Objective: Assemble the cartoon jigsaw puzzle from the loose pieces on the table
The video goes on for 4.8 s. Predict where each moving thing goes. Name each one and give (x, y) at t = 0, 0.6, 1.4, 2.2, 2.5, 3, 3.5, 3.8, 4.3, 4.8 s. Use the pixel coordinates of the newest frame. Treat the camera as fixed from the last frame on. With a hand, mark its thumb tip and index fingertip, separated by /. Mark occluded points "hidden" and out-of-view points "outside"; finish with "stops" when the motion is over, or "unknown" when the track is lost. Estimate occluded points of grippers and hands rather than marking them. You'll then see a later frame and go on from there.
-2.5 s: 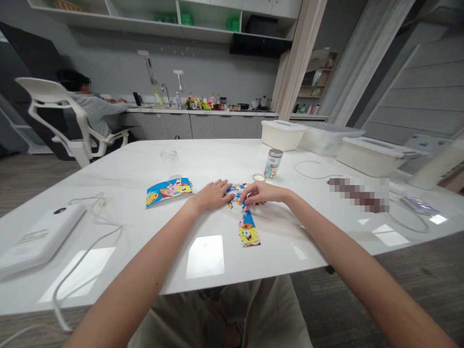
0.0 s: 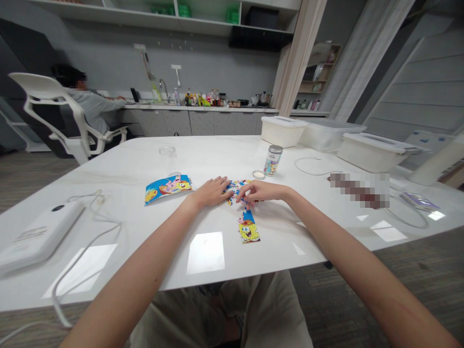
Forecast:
right hand: (245, 202)/(236, 205) (243, 206)/(241, 207) (241, 207)/(237, 209) (258, 191)/(257, 192) (256, 197)/(259, 195) (254, 192)/(256, 192) (260, 178)/(260, 180) (262, 179)/(259, 181) (266, 185)/(263, 186) (264, 193)/(267, 193)

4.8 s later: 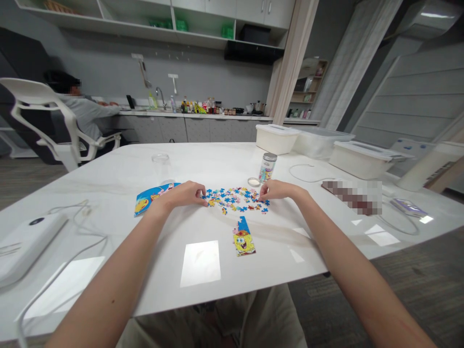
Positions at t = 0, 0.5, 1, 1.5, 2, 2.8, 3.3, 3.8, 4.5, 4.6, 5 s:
blue and pink puzzle piece: (262, 199) (262, 200) (242, 203) (241, 209) (241, 209) (235, 212) (236, 214) (236, 215) (237, 217) stops
left hand: (207, 204)/(204, 200) (206, 204)/(203, 197) (213, 206)/(211, 202) (212, 208)/(211, 204) (210, 209)/(208, 207) (219, 207)/(208, 208) (223, 212)/(212, 211) (225, 244)/(240, 237) (227, 241)/(241, 233) (227, 240)/(241, 232) (229, 194)/(229, 196)
right hand: (260, 202)/(263, 201) (264, 203)/(263, 199) (245, 207)/(241, 208) (242, 212)/(239, 208) (241, 210)/(238, 207) (236, 216)/(231, 211) (236, 217)/(232, 213) (237, 217)/(233, 214) (237, 219)/(232, 216) (237, 215)/(233, 214) (235, 201)/(231, 202)

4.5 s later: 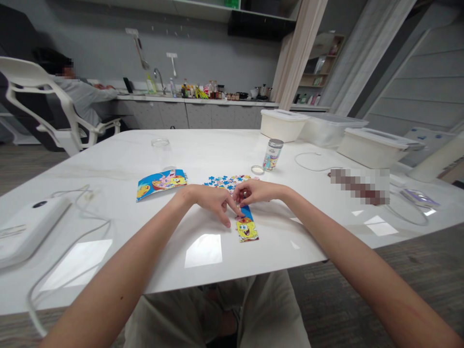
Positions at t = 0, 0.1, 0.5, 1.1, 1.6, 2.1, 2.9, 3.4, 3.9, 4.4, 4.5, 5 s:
left hand: (230, 227)/(243, 220) (229, 227)/(243, 219) (232, 181)/(232, 183) (234, 184)/(226, 189) (251, 179)/(246, 175) (262, 188)/(251, 181) (212, 175)/(211, 175) (210, 177)/(210, 176) (211, 180)/(210, 182) stops
right hand: (240, 206)/(235, 203) (240, 202)/(236, 201) (238, 188)/(234, 189) (233, 184)/(235, 192) (246, 155)/(241, 173) (246, 162)/(233, 186) (261, 168)/(264, 174) (245, 178)/(239, 171) (249, 178)/(239, 173) (247, 180)/(240, 178) stops

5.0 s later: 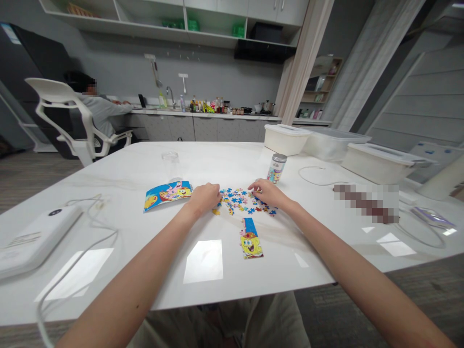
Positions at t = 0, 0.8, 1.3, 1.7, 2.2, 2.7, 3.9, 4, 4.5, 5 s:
pink and dark red puzzle piece: (250, 190) (236, 218) (236, 225) stops
left hand: (218, 193)/(215, 193) (218, 192)/(216, 193) (218, 193)/(216, 192) (227, 205)/(226, 207) (232, 230)/(232, 226) stops
right hand: (254, 193)/(248, 192) (237, 219)/(233, 217) (237, 209)/(232, 213) (241, 193)/(237, 194) (254, 194)/(251, 196) (253, 197)/(251, 199) (259, 193)/(258, 195) stops

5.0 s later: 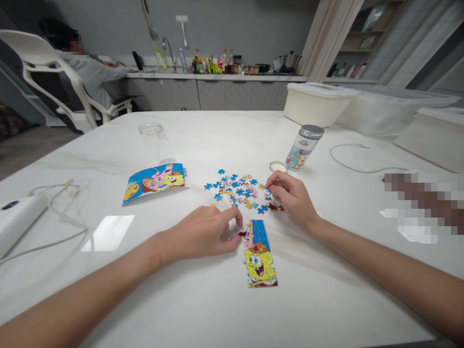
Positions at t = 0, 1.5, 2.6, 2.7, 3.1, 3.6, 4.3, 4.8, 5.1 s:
left hand: (235, 235)/(238, 231) (239, 255)/(235, 252) (234, 267)/(249, 262) (234, 267)/(249, 262) (234, 267)/(248, 262) (234, 267)/(249, 262) (234, 268)/(250, 261) (236, 256)/(248, 254) (235, 244)/(246, 244)
right hand: (272, 189)/(269, 191) (251, 230)/(243, 236) (251, 232)/(249, 235) (250, 232)/(248, 235) (252, 232)/(249, 235) (245, 228)/(246, 231) (251, 232)/(249, 231) (251, 225)/(249, 230) (253, 225)/(249, 231)

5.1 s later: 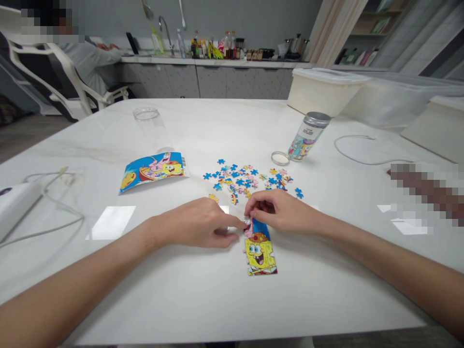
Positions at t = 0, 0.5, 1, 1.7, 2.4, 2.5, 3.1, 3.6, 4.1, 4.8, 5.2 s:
left hand: (234, 234)/(245, 234) (232, 229)/(241, 230) (231, 230)/(241, 231) (230, 227)/(243, 228) (233, 216)/(232, 200) (228, 200)/(222, 187) (212, 201)/(208, 189) (209, 197)/(203, 194) (210, 192)/(204, 192) (205, 189)/(202, 189) (200, 190)/(203, 185)
right hand: (253, 215)/(248, 221) (254, 210)/(249, 217) (270, 178)/(273, 199) (291, 158)/(288, 167) (287, 168)/(284, 172) (287, 168)/(285, 172) (293, 160)/(285, 164) (303, 157)/(296, 162) (292, 163)/(285, 167) (282, 172)/(274, 175) (279, 174)/(272, 177)

